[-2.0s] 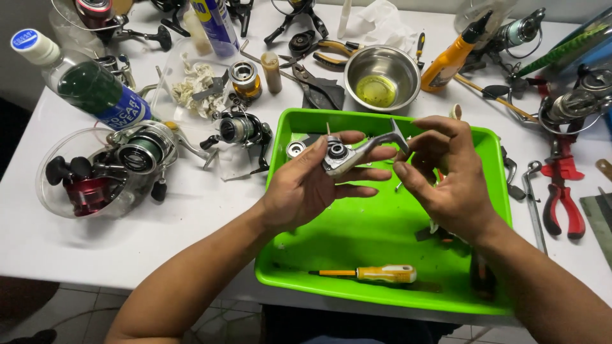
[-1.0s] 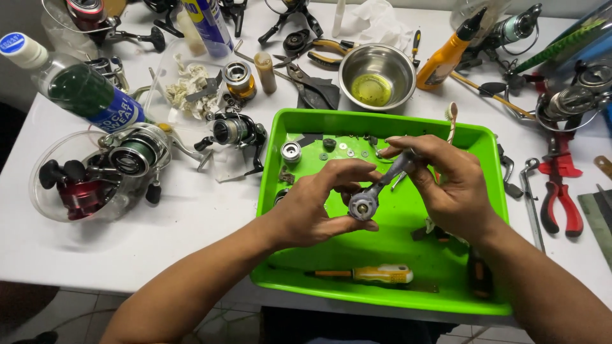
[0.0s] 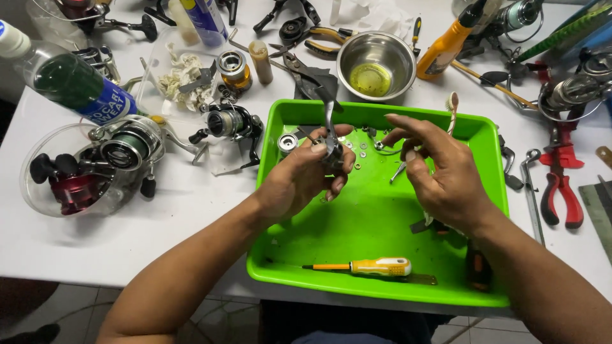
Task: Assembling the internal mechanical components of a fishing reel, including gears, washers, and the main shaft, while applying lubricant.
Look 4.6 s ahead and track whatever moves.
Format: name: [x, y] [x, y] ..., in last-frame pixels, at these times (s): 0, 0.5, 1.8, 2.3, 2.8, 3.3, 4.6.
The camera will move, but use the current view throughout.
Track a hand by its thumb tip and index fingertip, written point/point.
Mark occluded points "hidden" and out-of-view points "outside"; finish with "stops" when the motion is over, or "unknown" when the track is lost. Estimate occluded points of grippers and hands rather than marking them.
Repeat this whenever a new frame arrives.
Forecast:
gray fishing reel body with shaft: [331, 151] [322, 143] [348, 180] [348, 181] [350, 186] [349, 183] [352, 189]
left hand: [320, 149]/[350, 131] [317, 139]/[332, 134] [366, 206]/[353, 163] [368, 209]/[354, 167] [367, 217]/[369, 181] [371, 215]/[355, 172] [373, 205]/[357, 175]
right hand: [413, 151]/[388, 118] [368, 191]/[361, 182] [371, 190]/[370, 188] [373, 190]/[369, 190] [377, 202]/[373, 204] [374, 196]/[374, 195] [371, 197]/[390, 181]

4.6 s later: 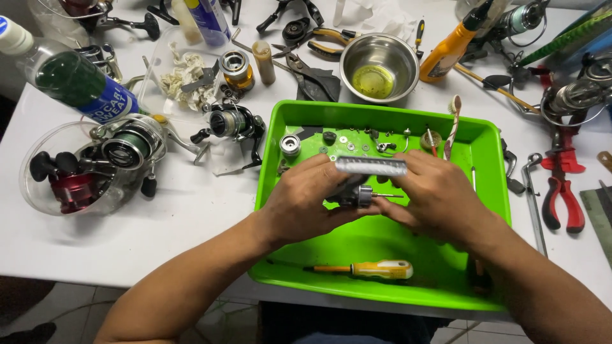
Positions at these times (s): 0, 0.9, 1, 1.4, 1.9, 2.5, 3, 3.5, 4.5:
gray fishing reel body with shaft: [354, 190] [330, 148] [327, 146] [314, 146] [314, 141] [307, 143] [309, 146] [312, 150] [320, 152]
yellow and white screwdriver: [369, 269] [368, 268] [366, 261] [381, 209] [395, 165] stops
left hand: [376, 207]/[360, 177] [311, 133]/[362, 130] [311, 132]/[359, 125] [296, 131]/[343, 122] [311, 156]/[339, 128] [315, 162]/[335, 127] [321, 165]/[335, 123] [331, 173]/[336, 127] [344, 162]/[326, 126]
right hand: [373, 199]/[392, 183] [384, 272]/[386, 265] [383, 268]/[384, 256] [397, 211]/[381, 197] [399, 174]/[398, 154] [399, 175]/[397, 159] [399, 177]/[397, 161] [404, 177]/[397, 164] [400, 171]/[395, 161]

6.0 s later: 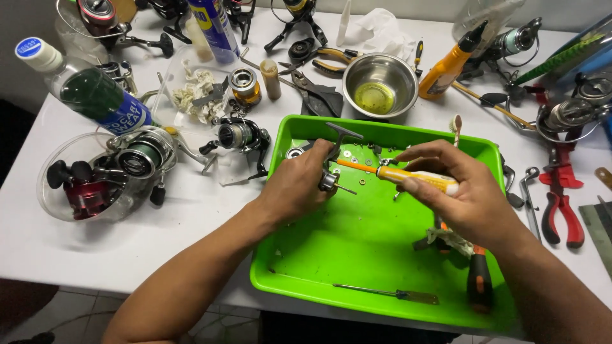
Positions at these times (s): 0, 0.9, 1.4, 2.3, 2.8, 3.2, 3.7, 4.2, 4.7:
yellow and white screwdriver: [400, 177] [408, 172] [405, 177] [407, 178] [405, 174] [404, 173] [404, 166] stops
left hand: [327, 187]/[329, 154] [334, 197]/[339, 159] [340, 193]/[338, 160] [338, 195]/[339, 160] [332, 191]/[334, 149] [332, 191]/[332, 150] stops
right hand: [407, 185]/[402, 162] [435, 167]/[423, 153] [415, 190]/[431, 149] [415, 194]/[435, 150] [426, 187]/[417, 157] [424, 175]/[418, 153] [421, 179]/[431, 137] [423, 164]/[434, 134] [442, 169]/[431, 141]

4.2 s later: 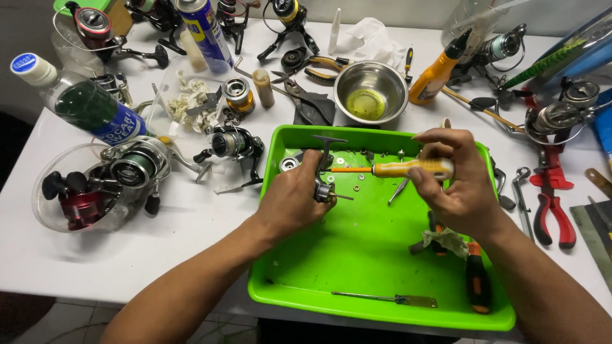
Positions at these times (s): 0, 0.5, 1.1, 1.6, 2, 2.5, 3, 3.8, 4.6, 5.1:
gray fishing reel body with shaft: [322, 184] [324, 186] [323, 185] [314, 175] [312, 172] [331, 188] [333, 192] [324, 179] [326, 185] [329, 194]
yellow and white screwdriver: [395, 170] [388, 176] [393, 178] [406, 179] [407, 186] [388, 226] [384, 224] [385, 217] [380, 204] [383, 228]
metal tweezers: [400, 189] [400, 189] [400, 189] [400, 189] [400, 189] [400, 189] [400, 189] [380, 197] [389, 191] [388, 198]
left hand: [329, 199]/[321, 162] [330, 199]/[323, 163] [338, 195]/[325, 165] [339, 183]/[318, 153] [338, 184]/[315, 146] [348, 214]/[339, 175] [350, 219]/[340, 181] [338, 202]/[334, 165] [347, 209]/[336, 173] [346, 222]/[333, 184]
right hand: [412, 170]/[421, 141] [429, 175]/[419, 147] [423, 163]/[413, 145] [436, 162]/[430, 158] [431, 173]/[418, 174] [412, 233]/[399, 213] [390, 242]/[386, 219] [400, 219]/[391, 201] [410, 193]/[407, 181] [404, 197]/[405, 187]

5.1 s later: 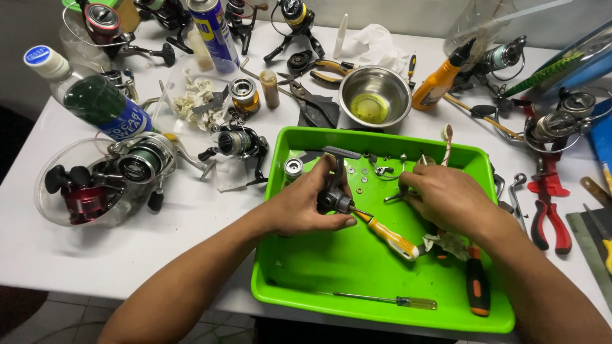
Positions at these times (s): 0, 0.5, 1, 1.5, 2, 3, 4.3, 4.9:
gray fishing reel body with shaft: [335, 194] [346, 212] [351, 214] [354, 213] [353, 213] [353, 212] [352, 210] [326, 175]
metal tweezers: [397, 197] [390, 200] [390, 208] [391, 209] [392, 207] [394, 206] [396, 208] [367, 230]
left hand: [351, 222]/[339, 184] [368, 241]/[359, 207] [371, 242]/[360, 210] [372, 241]/[360, 208] [373, 240]/[359, 208] [370, 238]/[360, 205] [372, 237]/[360, 202] [339, 182]/[331, 165]
right hand: [406, 200]/[407, 190] [397, 219]/[386, 191] [387, 221]/[387, 207] [384, 221]/[385, 211] [385, 218]/[385, 208] [384, 215]/[382, 206] [383, 216]/[384, 206] [377, 227]/[374, 219]

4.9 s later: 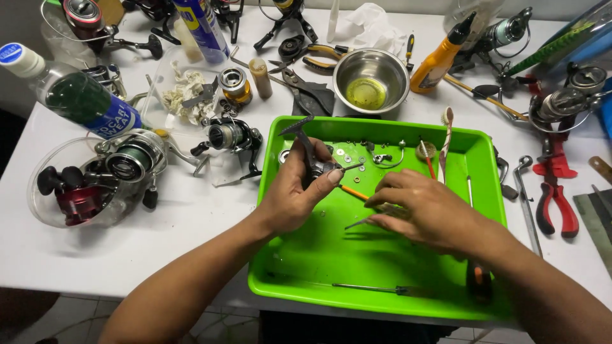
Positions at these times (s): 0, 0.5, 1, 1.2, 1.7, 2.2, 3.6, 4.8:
gray fishing reel body with shaft: [318, 166] [322, 174] [333, 185] [335, 188] [335, 190] [334, 190] [338, 191] [346, 187]
yellow and white screwdriver: [385, 207] [388, 209] [425, 183] [422, 185] [422, 185] [417, 193] [423, 187] [520, 163]
metal tweezers: [363, 222] [356, 248] stops
left hand: [332, 173]/[324, 156] [339, 185]/[334, 163] [324, 180]/[334, 172] [327, 181]/[330, 174] [328, 184]/[334, 178] [328, 187]/[337, 180] [332, 189]/[339, 183] [347, 192]/[347, 170]
right hand: [374, 217]/[372, 209] [398, 228]/[410, 215] [433, 196]/[434, 182] [429, 200]/[431, 186] [430, 199]/[434, 183] [439, 195]/[441, 162] [454, 189]/[451, 163] [559, 159]/[553, 137]

